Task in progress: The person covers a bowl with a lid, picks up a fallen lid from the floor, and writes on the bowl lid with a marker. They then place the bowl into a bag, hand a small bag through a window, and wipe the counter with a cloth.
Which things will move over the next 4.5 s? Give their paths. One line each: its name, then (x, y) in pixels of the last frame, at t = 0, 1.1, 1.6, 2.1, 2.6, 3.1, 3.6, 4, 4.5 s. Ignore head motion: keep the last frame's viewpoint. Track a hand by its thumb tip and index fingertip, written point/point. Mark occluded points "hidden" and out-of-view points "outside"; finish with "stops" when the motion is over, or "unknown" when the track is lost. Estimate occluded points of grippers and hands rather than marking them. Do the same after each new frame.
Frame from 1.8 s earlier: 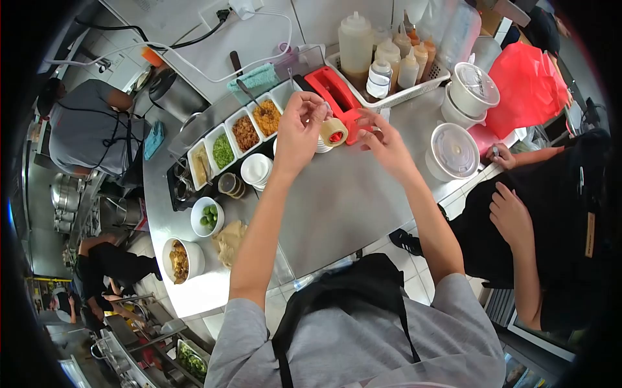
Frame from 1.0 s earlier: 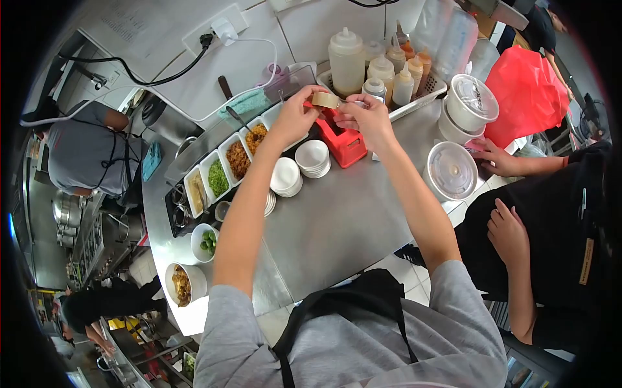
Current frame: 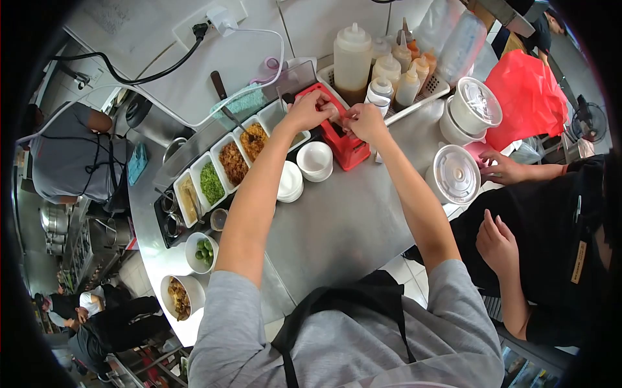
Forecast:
white paper bowl of food: (182, 297) (182, 297) (182, 297) (182, 297) (182, 297) (179, 297) (211, 308) (210, 312) (210, 304)
beige cloth: (227, 279) (227, 279) (227, 279) (227, 279) (227, 279) (227, 279) (223, 287) (234, 286) (237, 293)
left hand: (333, 113)/(326, 101) (340, 123)/(330, 97) (335, 123)/(320, 98) (330, 182)/(331, 173) (159, 320)/(156, 316) (162, 298)/(162, 298) (187, 297)/(186, 297) (188, 301)/(186, 299) (186, 302)/(187, 301)
right hand: (345, 122)/(345, 119) (383, 158)/(388, 154) (388, 139)/(387, 139) (393, 155)/(382, 155) (304, 257)/(304, 254) (213, 298)/(210, 292) (197, 288)/(200, 283) (211, 287)/(211, 279) (218, 293)/(219, 285)

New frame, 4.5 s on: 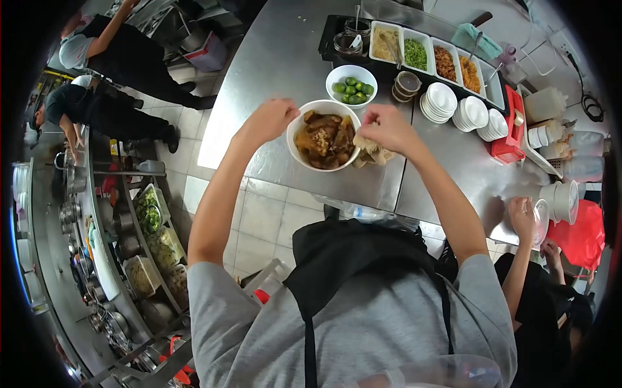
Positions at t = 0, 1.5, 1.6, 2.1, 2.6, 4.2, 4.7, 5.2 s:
white paper bowl of food: (325, 136) (400, 142) stops
beige cloth: (373, 149) (451, 180) (457, 180) stops
left hand: (299, 111)/(295, 112) (386, 194)/(361, 164) (390, 194)/(366, 163) (494, 178)/(511, 170) unknown
right hand: (360, 131)/(367, 126) (468, 171)/(474, 164) (493, 166)/(501, 156) unknown

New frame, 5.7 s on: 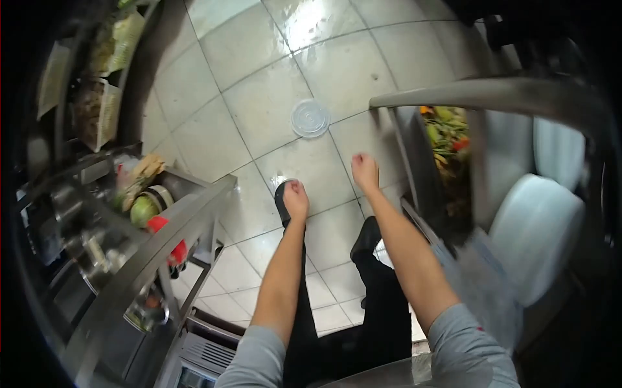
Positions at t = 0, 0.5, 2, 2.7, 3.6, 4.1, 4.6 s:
clear round plastic lid: (310, 118) (306, 115) (353, 194) outside outside outside outside
left hand: (300, 184)/(298, 183) (291, 123)/(289, 119) (339, 200)/(330, 196) (358, 355)/(362, 333) outside unknown
right hand: (356, 158)/(357, 161) (326, 110)/(328, 112) (366, 194)/(370, 193) outside outside outside unknown

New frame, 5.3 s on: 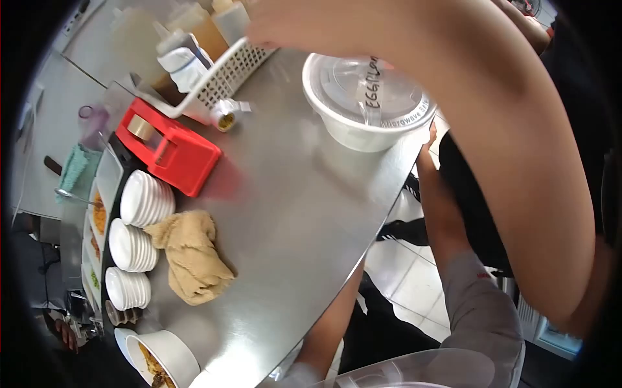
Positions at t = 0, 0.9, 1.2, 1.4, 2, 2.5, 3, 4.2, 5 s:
beige cloth: (191, 254) (191, 254) (191, 254) (191, 254) (191, 254) (168, 249) (159, 281) stops
clear round plastic lid: hidden (415, 179) (416, 195) (417, 201) (422, 234) (266, 194) (240, 255) (264, 289) (254, 125)
left hand: (377, 200)/(375, 192) (396, 179)/(401, 167) (412, 183)/(410, 175) (419, 184)/(419, 173) (303, 273)/(291, 256) (161, 242)/(164, 245) (186, 269)/(181, 245) (183, 283)/(197, 278) (195, 256)/(204, 259)
right hand: (413, 115)/(421, 112) (430, 169)/(440, 157) (436, 159)/(437, 158) (416, 171)/(410, 166) (455, 192)/(447, 208) (274, 132)/(277, 155) (178, 234)/(161, 223) (181, 280)/(173, 274) (161, 65)/(164, 72)

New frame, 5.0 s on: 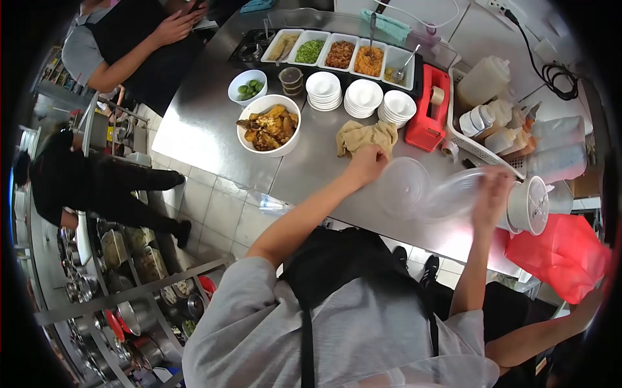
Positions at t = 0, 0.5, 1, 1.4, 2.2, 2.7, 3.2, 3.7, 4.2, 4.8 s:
clear round plastic lid: (459, 195) (262, 115) (266, 124) (275, 124) stops
clear round plastic lid: (403, 187) (414, 174) (414, 174) (414, 174) (414, 174) (415, 186) (512, 167) hidden hidden hidden
left hand: (386, 160)/(382, 163) (232, 159)/(238, 151) (251, 114)/(243, 103) (260, 118)/(249, 104) (277, 117)/(261, 98) (292, 117)/(275, 93) (243, 102)/(251, 113) (247, 102)/(246, 115) (243, 101)/(250, 116) (280, 111)/(285, 104)
right hand: (480, 173)/(478, 171) (266, 79)/(267, 78) (264, 95)/(266, 90) (274, 91)/(275, 94) (316, 123)/(320, 107) (407, 186)/(443, 167) (544, 145)/(548, 152) unknown

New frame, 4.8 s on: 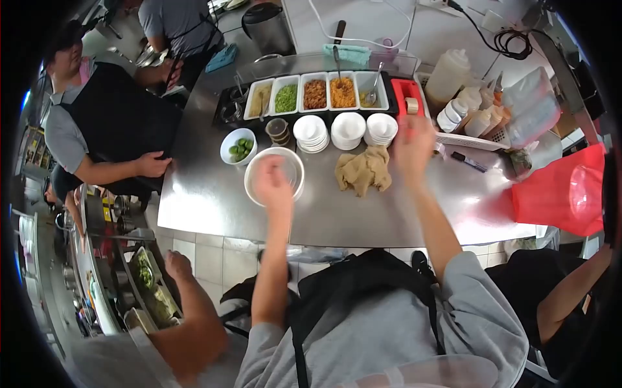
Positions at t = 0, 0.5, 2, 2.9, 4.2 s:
white paper bowl of food: (274, 178) (274, 178) (279, 177) (427, 195) (447, 192)
clear round plastic lid: (274, 177) (274, 177) (278, 175) (428, 194) (448, 191)
black marker pen: (468, 161) (468, 161) (468, 161) (468, 161) (526, 226)
left hand: (282, 166)/(285, 158) (412, 141)/(420, 148) (249, 172)/(249, 170) (417, 188)/(400, 172) (420, 224)/(409, 245)
right hand: (391, 128)/(395, 124) (434, 171)/(430, 183) (304, 176)/(308, 178) (462, 183)/(452, 179) (531, 222)/(517, 219)

